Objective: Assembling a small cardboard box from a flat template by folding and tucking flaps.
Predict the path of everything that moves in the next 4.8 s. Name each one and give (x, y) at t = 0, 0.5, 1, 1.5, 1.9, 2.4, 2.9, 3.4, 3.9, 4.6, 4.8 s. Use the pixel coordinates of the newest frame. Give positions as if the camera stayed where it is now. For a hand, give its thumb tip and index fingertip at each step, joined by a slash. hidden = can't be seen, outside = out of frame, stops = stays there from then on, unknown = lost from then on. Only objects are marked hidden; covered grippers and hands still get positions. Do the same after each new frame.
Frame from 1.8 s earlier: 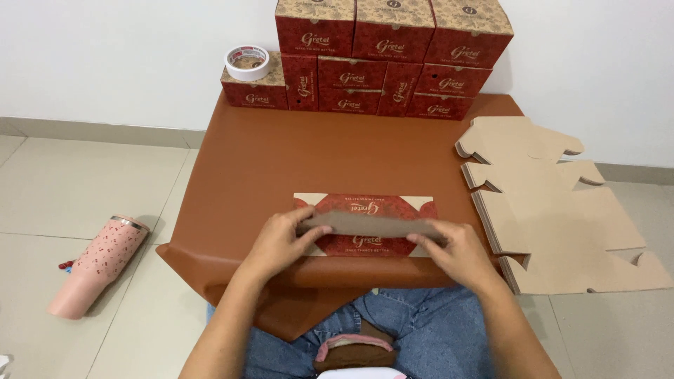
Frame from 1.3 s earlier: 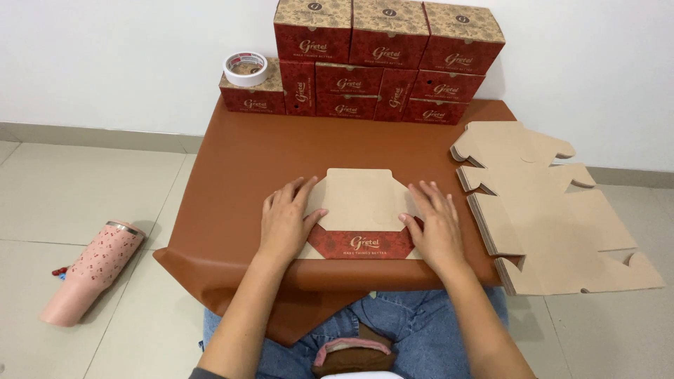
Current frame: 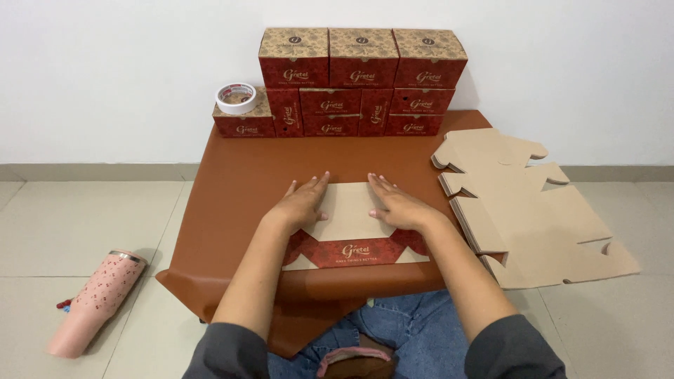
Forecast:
red and tan cardboard box template: (353, 226) (347, 230) (348, 230) (358, 230) (353, 227) (352, 231) (351, 225) (357, 225) (358, 227) (334, 226) (314, 234)
left hand: (322, 219)/(325, 174) (327, 215)/(330, 195) (327, 214)/(320, 195) (327, 215)/(340, 200) (342, 220)/(334, 189) (344, 222)/(334, 191) (314, 225)/(287, 200) (352, 246)/(331, 210) (345, 199)/(329, 172) (260, 190)/(260, 190) (221, 205)/(222, 205)
right hand: (373, 214)/(372, 179) (364, 216)/(359, 194) (371, 217)/(364, 193) (397, 215)/(405, 201) (359, 248)/(370, 220) (362, 224)/(375, 200) (362, 261)/(379, 227) (365, 261)/(381, 227) (366, 261)/(380, 225) (375, 273)/(376, 242) (376, 252)/(376, 223)

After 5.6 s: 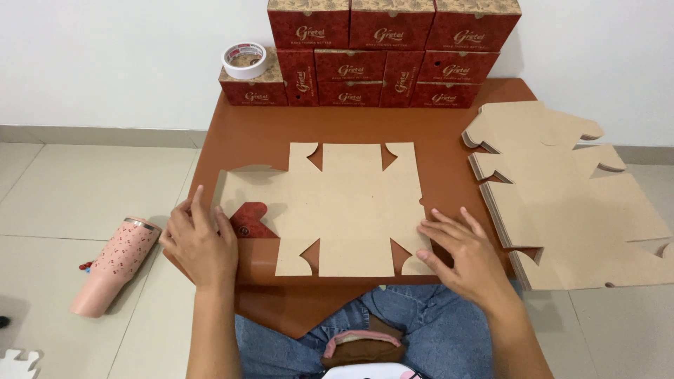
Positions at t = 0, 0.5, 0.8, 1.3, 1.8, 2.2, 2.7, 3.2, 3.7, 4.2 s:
red and tan cardboard box template: (335, 208) (330, 200) (337, 197) (347, 196) stops
left hand: (221, 212)/(208, 190) (291, 254)/(304, 232) (327, 240)/(318, 186) (321, 226)/(326, 202) (305, 231)/(326, 204) (312, 226)/(327, 205) (390, 245)/(395, 208) (396, 245)/(405, 213) (396, 249)/(405, 215) (354, 239)/(358, 209)
right hand: (418, 252)/(420, 233) (392, 237)/(390, 233) (408, 226)/(416, 228) (357, 260)/(383, 220) (302, 270)/(311, 233) (352, 272)/(355, 230) (453, 270)/(431, 239) (432, 244)/(438, 218) (426, 238)/(430, 208) (420, 287)/(414, 254)

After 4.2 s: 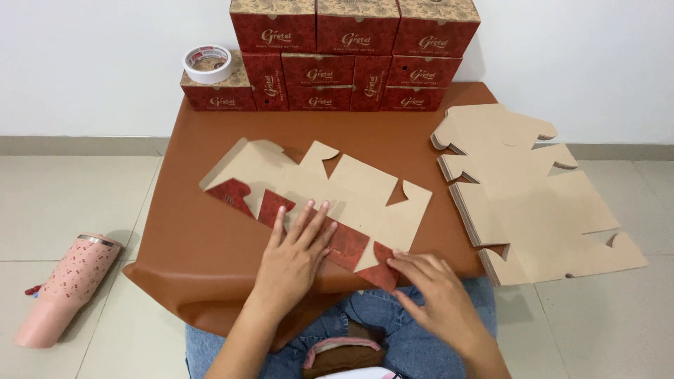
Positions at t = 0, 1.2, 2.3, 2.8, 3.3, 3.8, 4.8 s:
red and tan cardboard box template: (324, 205) (301, 205) (288, 204) (282, 198) (271, 199) stops
left hand: (329, 250)/(332, 219) (253, 274)/(227, 251) (295, 266)/(291, 223) (292, 243)/(285, 210) (297, 243)/(302, 204) (297, 243)/(302, 213) (297, 243)/(304, 212)
right hand: (397, 294)/(390, 261) (376, 252)/(384, 245) (312, 267)/(321, 230) (376, 233)/(388, 212) (322, 251)/(315, 229) (301, 206)/(306, 184) (291, 174)/(297, 154)

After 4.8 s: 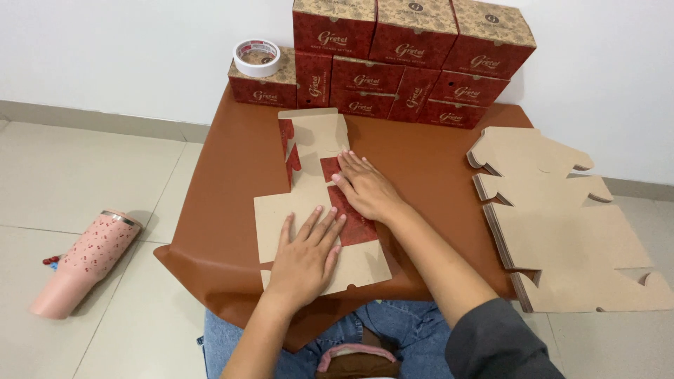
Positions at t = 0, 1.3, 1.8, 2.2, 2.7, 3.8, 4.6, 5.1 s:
red and tan cardboard box template: (316, 200) (356, 227) (351, 236) (354, 227) (347, 229) (360, 198) (349, 199) (374, 216)
left hand: (338, 247)/(346, 217) (409, 355)/(403, 317) (359, 304)/(375, 276) (372, 266)/(370, 265) (374, 265)/(370, 267) (311, 233)/(322, 217) (345, 271)/(337, 253) (327, 262)/(323, 265)
right hand: (336, 178)/(340, 159) (451, 243)/(469, 223) (460, 304)/(440, 281) (436, 286)/(438, 277) (416, 272)/(418, 269) (433, 267)/(426, 250) (388, 237)/(380, 232) (363, 255)/(367, 255)

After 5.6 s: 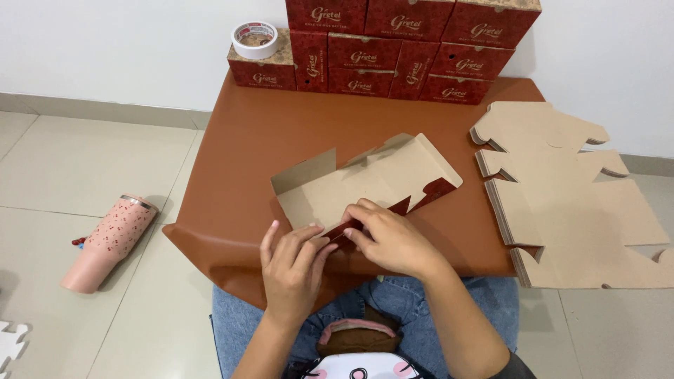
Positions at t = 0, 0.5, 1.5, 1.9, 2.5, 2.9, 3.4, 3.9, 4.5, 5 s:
left hand: (330, 245)/(326, 240) (321, 235)/(323, 212) (326, 234)/(330, 224) (350, 248)/(348, 230) (334, 256)/(353, 239) (324, 222)/(332, 218) (288, 218)/(296, 213) (331, 235)/(337, 223) (334, 229)/(328, 236) (309, 151)/(309, 150)
right hand: (353, 235)/(351, 232) (381, 221)/(379, 205) (373, 219)/(364, 220) (373, 238)/(355, 232) (394, 259)/(384, 256) (360, 269)/(364, 253) (376, 255)/(372, 253) (371, 253)/(367, 250) (422, 232)/(409, 221) (417, 156)/(406, 151)

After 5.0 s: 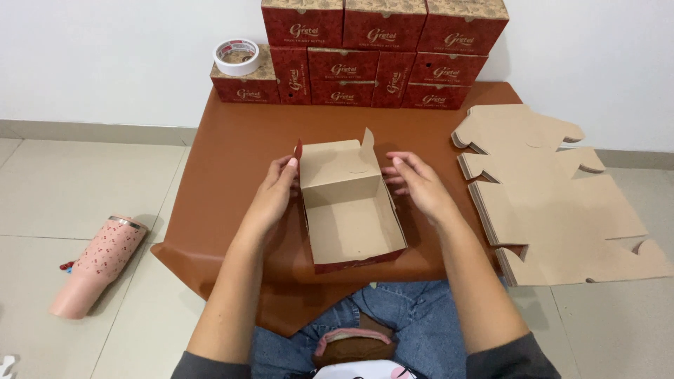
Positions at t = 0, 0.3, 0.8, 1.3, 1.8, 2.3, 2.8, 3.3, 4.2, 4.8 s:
red and tan cardboard box template: (348, 205) (347, 189) (355, 217) (352, 212) (347, 215) (347, 212) (348, 210) (348, 208) (351, 204) (352, 202)
left hand: (294, 159)/(294, 158) (287, 138)/(291, 135) (316, 213)/(310, 174) (299, 230)/(304, 184) (317, 242)/(318, 217) (317, 246)/(320, 222) (318, 241)/(317, 221) (323, 245)/(325, 223) (328, 247)/(299, 209) (325, 246)/(303, 206)
right hand: (400, 159)/(389, 154) (404, 132)/(387, 130) (406, 195)/(394, 172) (396, 226)/(391, 185) (384, 244)/(382, 217) (382, 247)/(378, 225) (384, 245)/(381, 226) (379, 249)/(378, 232) (376, 247)/(396, 206) (379, 242)/(406, 201)

